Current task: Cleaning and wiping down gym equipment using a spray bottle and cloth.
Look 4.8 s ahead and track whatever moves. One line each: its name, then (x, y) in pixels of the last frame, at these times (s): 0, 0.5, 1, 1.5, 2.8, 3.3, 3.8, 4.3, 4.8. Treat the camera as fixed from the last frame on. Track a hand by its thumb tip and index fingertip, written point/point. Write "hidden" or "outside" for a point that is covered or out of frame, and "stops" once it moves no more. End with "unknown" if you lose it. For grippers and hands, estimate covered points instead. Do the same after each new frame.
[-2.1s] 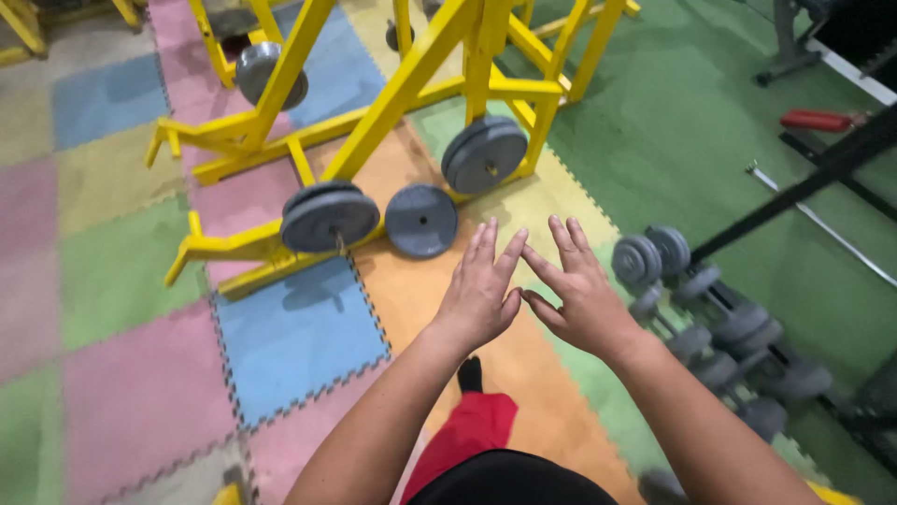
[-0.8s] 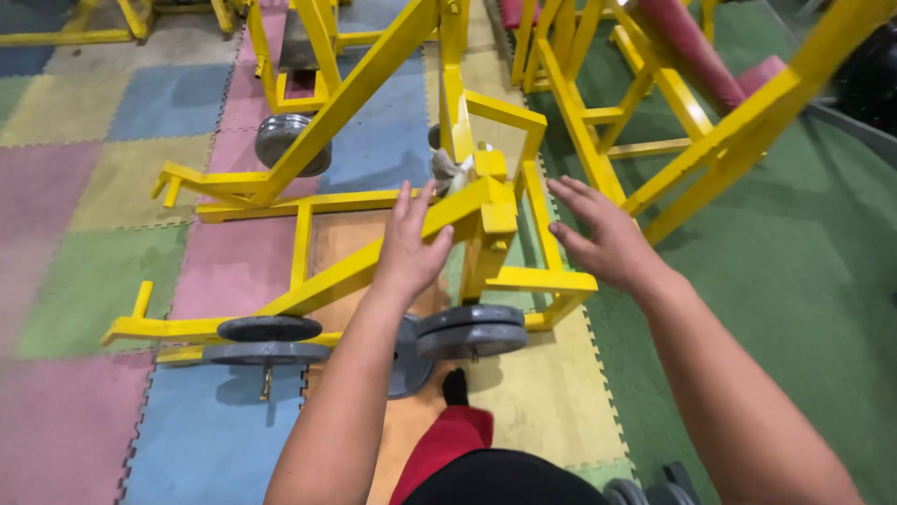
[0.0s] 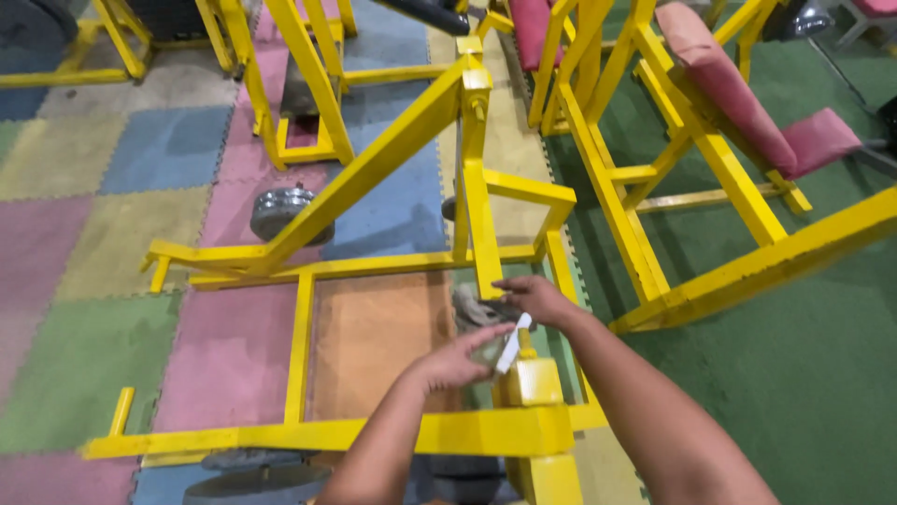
white spray bottle: (510, 351) (516, 341) (504, 352) (452, 360) (382, 376) (364, 376) (366, 376) (364, 384) (402, 425)
grey cleaning cloth: (476, 307) (475, 300) (496, 303) (447, 327) (409, 292) (396, 267) (437, 244) (355, 297) (478, 293)
left hand: (489, 377)/(515, 326) (506, 366)/(527, 317) (493, 385)/(516, 328) (463, 368)/(465, 345) (383, 346)/(366, 330) (369, 353)/(364, 336) (377, 357)/(378, 332) (373, 362)/(373, 347) (425, 409)/(417, 394)
right hand: (504, 300)/(493, 287) (491, 317)/(482, 300) (522, 318)/(516, 309) (477, 319)/(460, 332) (438, 295)/(428, 275) (432, 279)/(419, 255) (468, 264)/(464, 244) (386, 329)/(377, 288) (507, 309)/(498, 287)

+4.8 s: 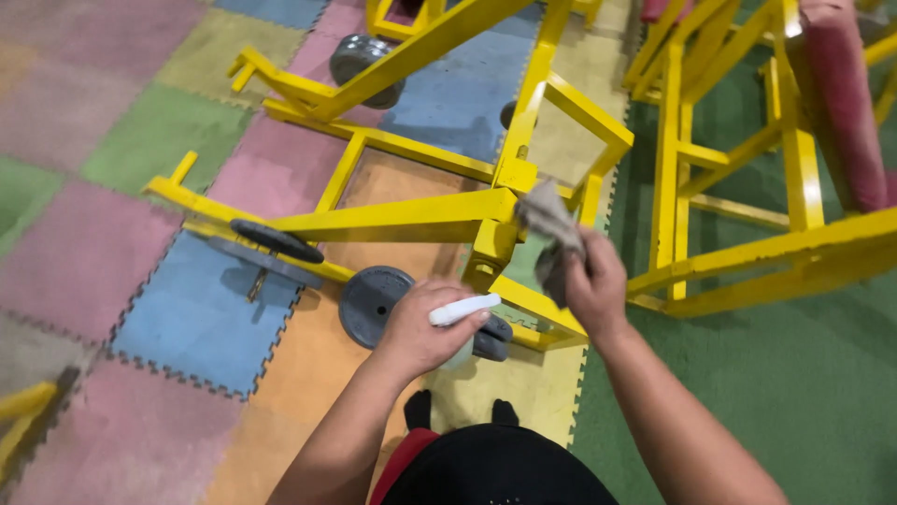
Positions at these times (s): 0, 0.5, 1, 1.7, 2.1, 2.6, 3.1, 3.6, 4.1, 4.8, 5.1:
white spray bottle: (460, 324) (507, 314) (507, 299) (510, 293) (504, 275) (501, 262) (507, 258) (513, 271) (502, 287) (551, 244) (572, 245)
grey cleaning cloth: (549, 231) (513, 223) (493, 201) (520, 220) (495, 241) (513, 258) (475, 219) (496, 224) (473, 238) (513, 235) (504, 220)
left hand: (483, 316)/(477, 303) (529, 309)/(520, 297) (522, 295)/(509, 287) (524, 288)/(512, 276) (519, 272)/(507, 262) (515, 256)/(505, 244) (517, 248)/(504, 238) (514, 257)/(501, 249) (491, 275)/(469, 270) (573, 247)/(520, 214) (600, 278)/(541, 209)
right hand: (571, 253)/(569, 230) (528, 257)/(515, 237) (513, 237)/(498, 211) (538, 252)/(521, 226) (497, 238)/(484, 221) (500, 243)/(486, 233) (485, 232)/(466, 224) (512, 228)/(484, 214) (495, 259)/(471, 243) (532, 243)/(509, 254) (532, 251)/(518, 266)

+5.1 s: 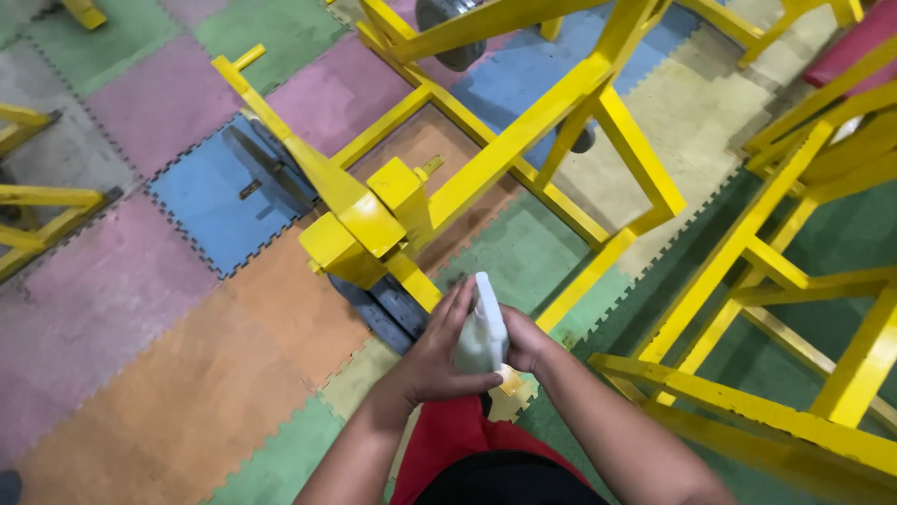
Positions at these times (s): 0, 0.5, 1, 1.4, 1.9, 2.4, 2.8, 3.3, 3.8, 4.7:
white spray bottle: (482, 331) (503, 340) (490, 299) (484, 266) (482, 246) (483, 222) (485, 193) (477, 197) (476, 194) (470, 183)
grey cleaning cloth: (477, 257) (480, 225) (482, 196) (527, 145) (498, 157) (500, 150) (478, 174) (531, 132) (553, 99) (498, 75)
left hand: (495, 379)/(468, 278) (516, 328)/(517, 316) (498, 293)/(507, 260) (490, 255)/(485, 229) (482, 235)/(475, 206) (487, 218)/(479, 193) (491, 193)/(471, 165) (479, 184)/(464, 167) (481, 181)/(468, 161) (470, 179)/(457, 163)
right hand: (484, 303)/(467, 309) (491, 320)/(477, 316) (494, 230)/(484, 229) (521, 178)/(515, 152) (511, 179)/(490, 160) (519, 166)/(497, 145) (492, 199)/(481, 182) (529, 162)/(525, 138) (556, 118)/(551, 95) (514, 105)/(500, 79)

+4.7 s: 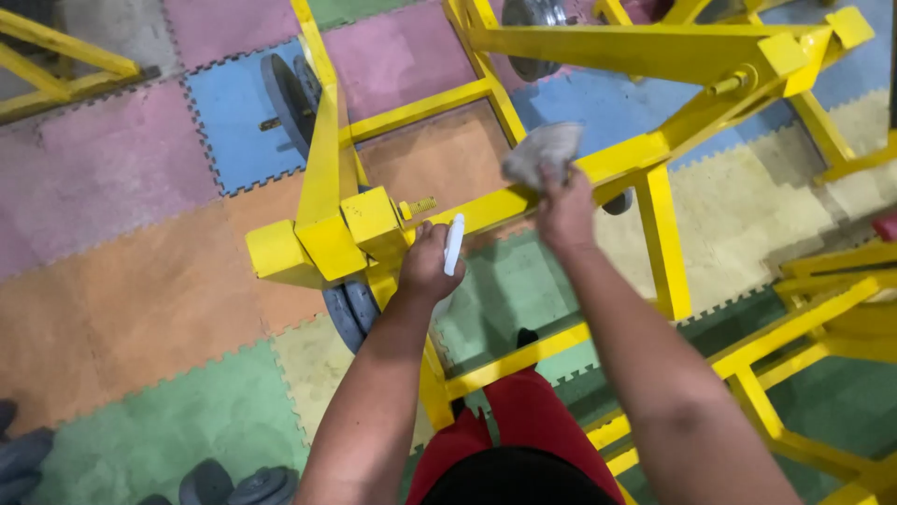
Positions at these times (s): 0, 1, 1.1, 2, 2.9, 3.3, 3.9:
white spray bottle: (450, 258) (419, 297) (414, 300) (448, 316) (459, 343) (454, 340) (400, 314)
grey cleaning cloth: (542, 156) (396, 191) (396, 189) (544, 201) (525, 224) (514, 223) (394, 209)
left hand: (452, 254)/(447, 230) (410, 271)/(380, 251) (407, 273)/(381, 253) (457, 287)/(449, 257) (470, 317)/(459, 293) (467, 317)/(459, 300) (404, 288)/(386, 261)
right hand: (545, 195)/(541, 161) (385, 239)/(358, 211) (392, 246)/(364, 212) (539, 235)/(525, 199) (521, 251)/(523, 222) (510, 263)/(512, 225) (400, 245)/(387, 218)

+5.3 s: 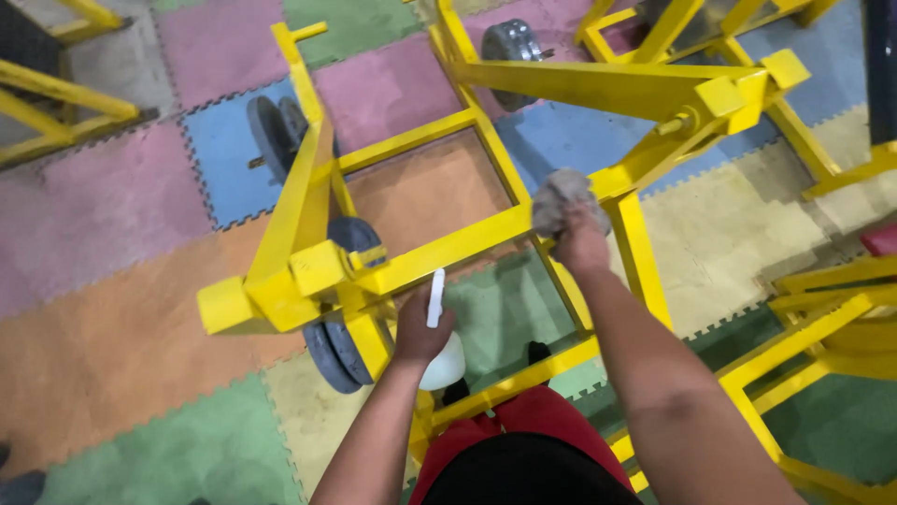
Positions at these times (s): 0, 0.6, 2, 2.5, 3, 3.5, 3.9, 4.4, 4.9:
white spray bottle: (439, 337) (564, 359) (565, 390) (555, 380) (557, 378) (551, 381) (543, 379) (557, 386) (620, 399)
grey cleaning cloth: (568, 205) (694, 263) (630, 310) (615, 293) (616, 279) (609, 276) (598, 285) (628, 317) (643, 304)
left hand: (449, 312)/(439, 282) (576, 367)/(580, 330) (579, 369)/(569, 335) (573, 359)/(566, 326) (573, 360)/(570, 326) (569, 360)/(565, 324) (559, 359)/(552, 324) (576, 366)/(566, 338) (630, 394)/(620, 353)
right hand: (557, 247)/(563, 203) (676, 309)/(682, 275) (622, 359)/(613, 325) (601, 335)/(595, 301) (588, 317)/(600, 275) (577, 310)/(594, 269) (588, 311)/(584, 280) (636, 362)/(626, 331) (628, 325)/(620, 289)

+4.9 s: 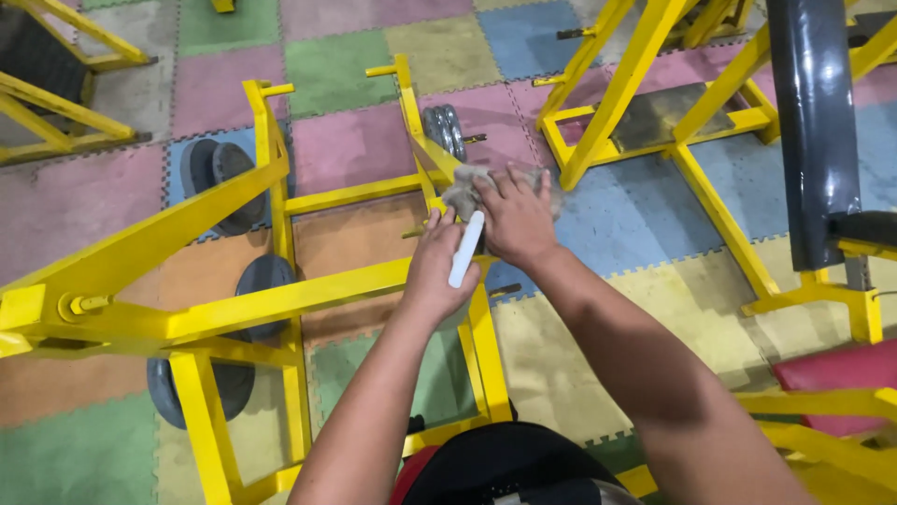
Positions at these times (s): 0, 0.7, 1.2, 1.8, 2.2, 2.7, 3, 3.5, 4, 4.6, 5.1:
white spray bottle: (461, 269) (470, 260) (468, 256) (474, 261) (476, 266) (500, 285) (503, 292) (495, 280) (494, 308) (476, 316) (468, 309)
grey cleaning cloth: (498, 192) (501, 230) (491, 231) (466, 199) (466, 187) (505, 194) (498, 213) (557, 270) (519, 246) (504, 253) (485, 249)
left hand: (470, 265)/(464, 229) (476, 266)/(470, 226) (474, 263)/(467, 222) (477, 263)/(468, 226) (477, 268)/(469, 229) (501, 284)/(493, 249) (505, 292)/(495, 255) (505, 284)/(495, 246) (501, 316)/(497, 278) (486, 299)/(478, 267) (477, 297)/(472, 267)
right hand: (482, 211)/(480, 180) (509, 273)/(496, 241) (500, 267)/(488, 244) (475, 210)/(471, 192) (472, 208)/(469, 197) (510, 231)/(510, 204) (495, 191)/(500, 196) (568, 274)/(562, 254) (533, 236)/(521, 230) (522, 286)/(515, 250) (493, 258)/(492, 249)

